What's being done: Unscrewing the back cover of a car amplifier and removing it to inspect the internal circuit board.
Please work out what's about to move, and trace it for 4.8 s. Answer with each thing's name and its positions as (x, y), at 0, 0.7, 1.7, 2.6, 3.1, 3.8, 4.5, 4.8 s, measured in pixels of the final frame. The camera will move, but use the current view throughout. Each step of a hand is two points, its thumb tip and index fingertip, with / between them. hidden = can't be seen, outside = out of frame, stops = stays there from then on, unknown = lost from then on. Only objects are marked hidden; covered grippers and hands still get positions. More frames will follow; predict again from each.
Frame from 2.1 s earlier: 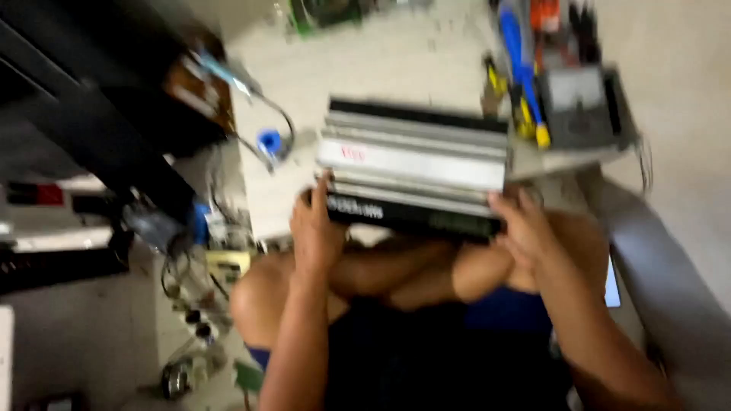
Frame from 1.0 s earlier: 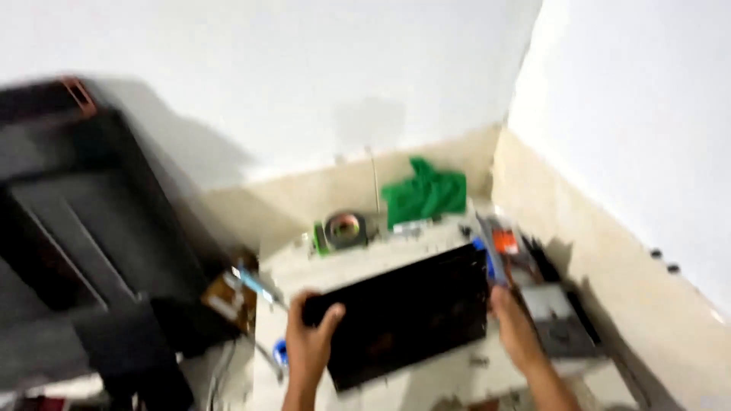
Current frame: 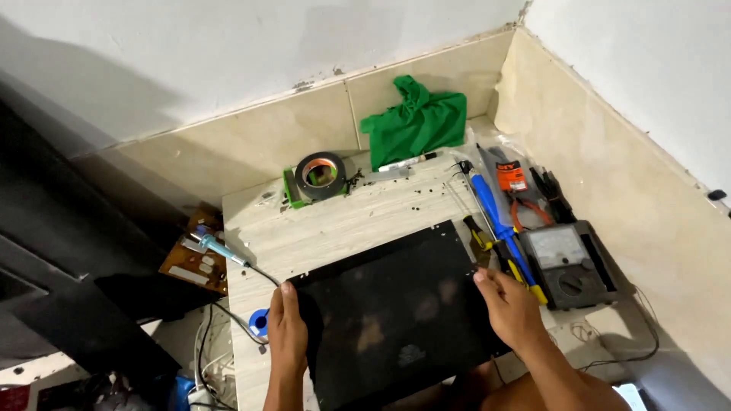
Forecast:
long yellow and black screwdriver: (503, 253) (498, 252) (563, 230) (660, 315) (609, 266) (517, 244) (505, 238) (510, 240)
left hand: (285, 285)/(284, 283) (334, 302)/(308, 278) (422, 399)/(404, 324) (423, 390)/(404, 324) (425, 390)/(404, 323) (498, 350)/(491, 310) (511, 326)/(506, 322) (510, 324)/(501, 315)
right hand: (480, 276)/(477, 272) (505, 267)/(504, 259) (567, 253)/(581, 236) outside outside/(702, 244) (574, 291)/(537, 265) (552, 304)/(538, 274) (546, 297)/(528, 276)

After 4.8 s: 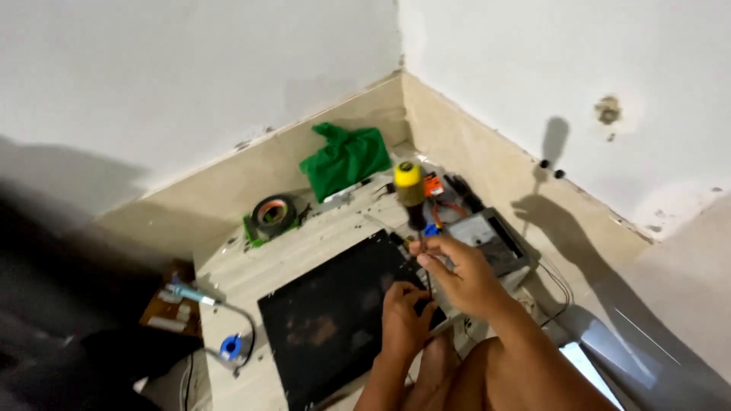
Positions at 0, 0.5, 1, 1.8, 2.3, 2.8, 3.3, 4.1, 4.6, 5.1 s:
long yellow and black screwdriver: (419, 231) (417, 240) (418, 230) (422, 200) (416, 201) (407, 198) (397, 194) (382, 202) (382, 207) (397, 199)
left hand: (433, 300)/(426, 294) (434, 304)/(428, 298) (431, 305)/(428, 296) (408, 281)/(405, 276) (410, 282)/(409, 263) (389, 273)/(396, 259) (414, 260)/(410, 253) (413, 259)/(406, 253) (406, 258)/(407, 249) (411, 264)/(407, 252)
right hand: (421, 259)/(411, 248) (412, 262)/(414, 262) (409, 263)/(409, 250) (410, 219)/(408, 213) (407, 219)/(405, 210) (399, 222)/(395, 211) (397, 219)/(396, 212) (377, 130)/(374, 139) (391, 163)/(374, 180) (392, 233)/(390, 223)

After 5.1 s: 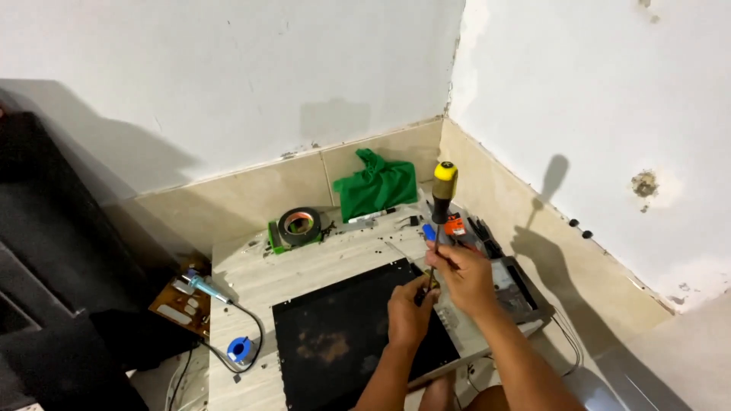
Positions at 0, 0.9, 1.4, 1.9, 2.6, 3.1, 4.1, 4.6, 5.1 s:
long yellow and black screwdriver: (439, 226) (435, 229) (447, 230) (445, 218) (436, 205) (437, 202) (430, 203) (429, 198) (428, 186)
left hand: (434, 292)/(432, 280) (440, 301)/(428, 292) (432, 300)/(427, 296) (432, 300)/(426, 296) (405, 272)/(411, 266) (419, 282)/(417, 260) (425, 261)/(417, 261) (418, 265)/(415, 262) (416, 265)/(413, 260)
right hand: (430, 257)/(427, 248) (427, 254)/(424, 251) (431, 256)/(436, 251) (428, 252)/(431, 235) (423, 225)/(424, 217) (424, 222)/(424, 217) (416, 226)/(419, 220) (415, 219)/(417, 213) (411, 213)/(414, 200)

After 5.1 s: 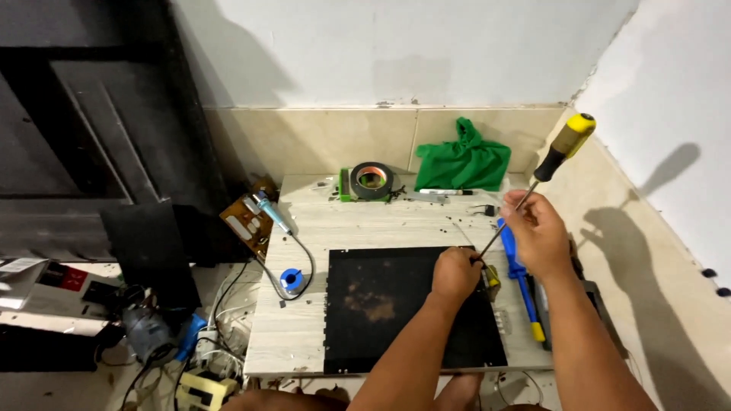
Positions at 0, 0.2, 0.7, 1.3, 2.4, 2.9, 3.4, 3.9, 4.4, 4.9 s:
long yellow and black screwdriver: (536, 183) (533, 188) (539, 196) (446, 216) (333, 212) (329, 201) (331, 196) (333, 189) (360, 201) (339, 237)
left hand: (479, 262)/(477, 256) (480, 262)/(478, 256) (482, 263)/(477, 259) (330, 254)/(337, 261) (324, 281)/(328, 262) (338, 267)/(332, 260) (331, 273)/(333, 266) (328, 273)/(330, 266) (309, 265)/(315, 273) (319, 311)/(324, 299)
right hand: (504, 208)/(511, 194) (510, 208)/(512, 196) (510, 214)/(513, 205) (407, 231)/(411, 226) (317, 228)/(319, 223) (312, 220)/(316, 215) (310, 221)/(314, 203) (321, 215)/(319, 200) (337, 223)/(338, 208) (321, 263)/(320, 247)

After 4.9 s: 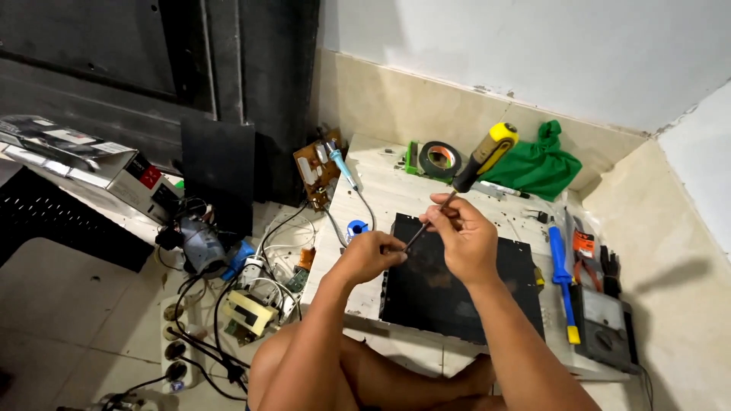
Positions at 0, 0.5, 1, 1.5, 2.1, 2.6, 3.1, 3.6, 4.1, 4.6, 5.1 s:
long yellow and black screwdriver: (456, 192) (451, 192) (450, 194) (450, 194) (446, 197) (446, 196) (444, 190) (439, 185) (440, 192) (437, 191) (443, 183)
left hand: (400, 259)/(403, 250) (401, 255)/(404, 244) (401, 255)/(406, 243) (402, 254)/(406, 244) (401, 250)/(406, 242) (401, 250)/(406, 242) (409, 244)/(412, 235) (411, 238)/(413, 231) (413, 243)/(415, 228) (414, 241)/(416, 233) (419, 241)/(409, 238)
right hand: (430, 212)/(432, 197) (426, 210)/(427, 199) (423, 210)/(427, 201) (423, 210)/(426, 203) (421, 212)/(428, 205) (421, 211)/(427, 206) (426, 197)/(440, 169) (500, 119)/(476, 116) (520, 117)/(454, 128) (498, 139)/(457, 134) (412, 204)/(419, 193)

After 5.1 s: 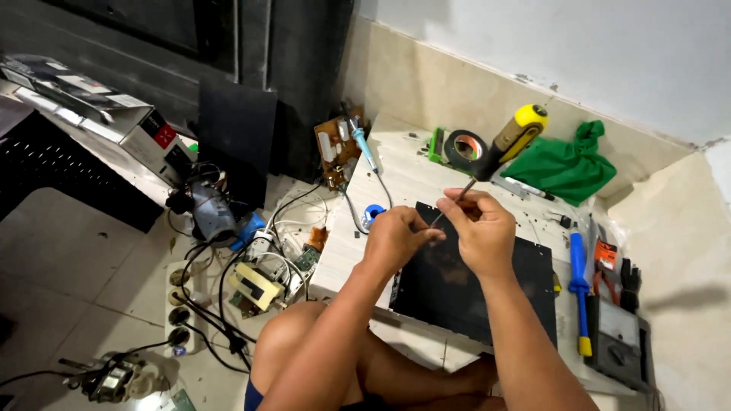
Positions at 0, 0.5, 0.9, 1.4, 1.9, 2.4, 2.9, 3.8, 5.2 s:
long yellow and black screwdriver: (475, 180) (468, 186) (468, 179) (479, 188) (522, 225) (490, 232) (486, 232) (466, 239) (456, 244)
left hand: (440, 238)/(429, 234) (433, 241)/(425, 234) (411, 260)/(410, 251) (407, 257)/(408, 253) (406, 236)/(411, 244) (425, 287)/(428, 279) (424, 289)/(426, 279) (427, 288)/(423, 276) (415, 268)/(383, 283)
right hand: (439, 199)/(448, 189) (434, 202)/(440, 197) (445, 199)/(445, 187) (446, 208)/(449, 198) (474, 243)/(476, 229) (452, 251)/(452, 237) (451, 250)/(449, 238) (437, 260)/(433, 245) (525, 205)/(504, 185)

